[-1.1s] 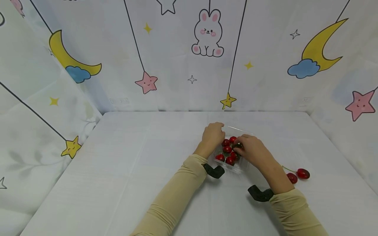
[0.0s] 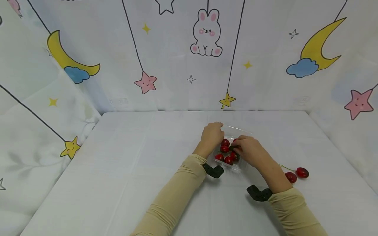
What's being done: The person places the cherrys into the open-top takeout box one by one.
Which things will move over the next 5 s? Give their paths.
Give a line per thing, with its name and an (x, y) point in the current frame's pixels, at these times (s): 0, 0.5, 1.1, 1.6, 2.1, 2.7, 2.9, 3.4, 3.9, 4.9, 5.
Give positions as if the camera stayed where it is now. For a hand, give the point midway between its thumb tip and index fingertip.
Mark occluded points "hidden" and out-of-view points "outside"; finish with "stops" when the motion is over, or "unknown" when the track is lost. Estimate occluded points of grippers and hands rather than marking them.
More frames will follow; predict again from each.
red cherry with stem: (291, 177) (291, 177) (291, 177) (291, 177) (291, 177) (289, 177) (289, 177) (285, 175) (280, 169) (265, 152) (264, 151)
right hand: (236, 149) (239, 146) (260, 143) (274, 158) (278, 164) (278, 165) (279, 164) (277, 161) (273, 154) (262, 142) (262, 141)

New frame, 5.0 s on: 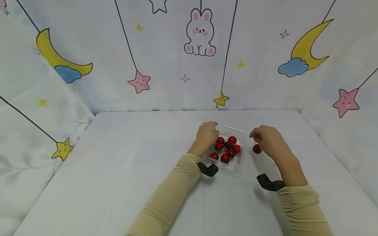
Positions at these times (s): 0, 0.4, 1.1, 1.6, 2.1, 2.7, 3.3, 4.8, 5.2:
red cherry with stem: (257, 149) (253, 142) (245, 135) (239, 137) (236, 141) stops
right hand: (255, 139) (253, 133) (248, 129) (241, 132) (236, 137) (234, 139) (232, 136) (232, 142) (232, 146)

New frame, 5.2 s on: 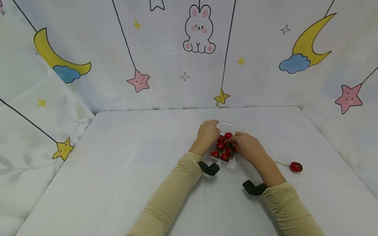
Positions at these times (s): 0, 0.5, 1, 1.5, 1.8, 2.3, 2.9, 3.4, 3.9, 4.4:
red cherry with stem: (296, 167) (296, 167) (296, 167) (296, 167) (296, 167) (293, 168) (290, 172) (287, 170) (282, 168) (277, 167)
right hand: (233, 145) (234, 144) (261, 137) (277, 160) (277, 163) (277, 163) (280, 161) (277, 159) (274, 157) (269, 154)

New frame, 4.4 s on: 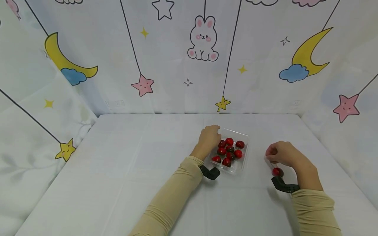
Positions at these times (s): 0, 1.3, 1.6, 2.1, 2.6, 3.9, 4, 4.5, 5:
red cherry with stem: (278, 172) (267, 162) (264, 159) (261, 155) (256, 150) (238, 139) (237, 140) (234, 144) (234, 146)
right hand: (270, 160) (261, 148) (259, 145) (257, 142) (255, 138) (246, 134) (245, 135) (241, 138) (240, 140)

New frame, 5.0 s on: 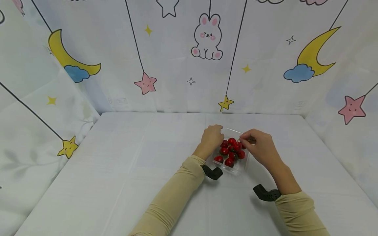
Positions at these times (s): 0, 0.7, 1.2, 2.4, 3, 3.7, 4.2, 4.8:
right hand: (243, 140) (243, 142) (242, 143) (241, 148) (240, 151) (239, 155) (237, 156) (238, 160)

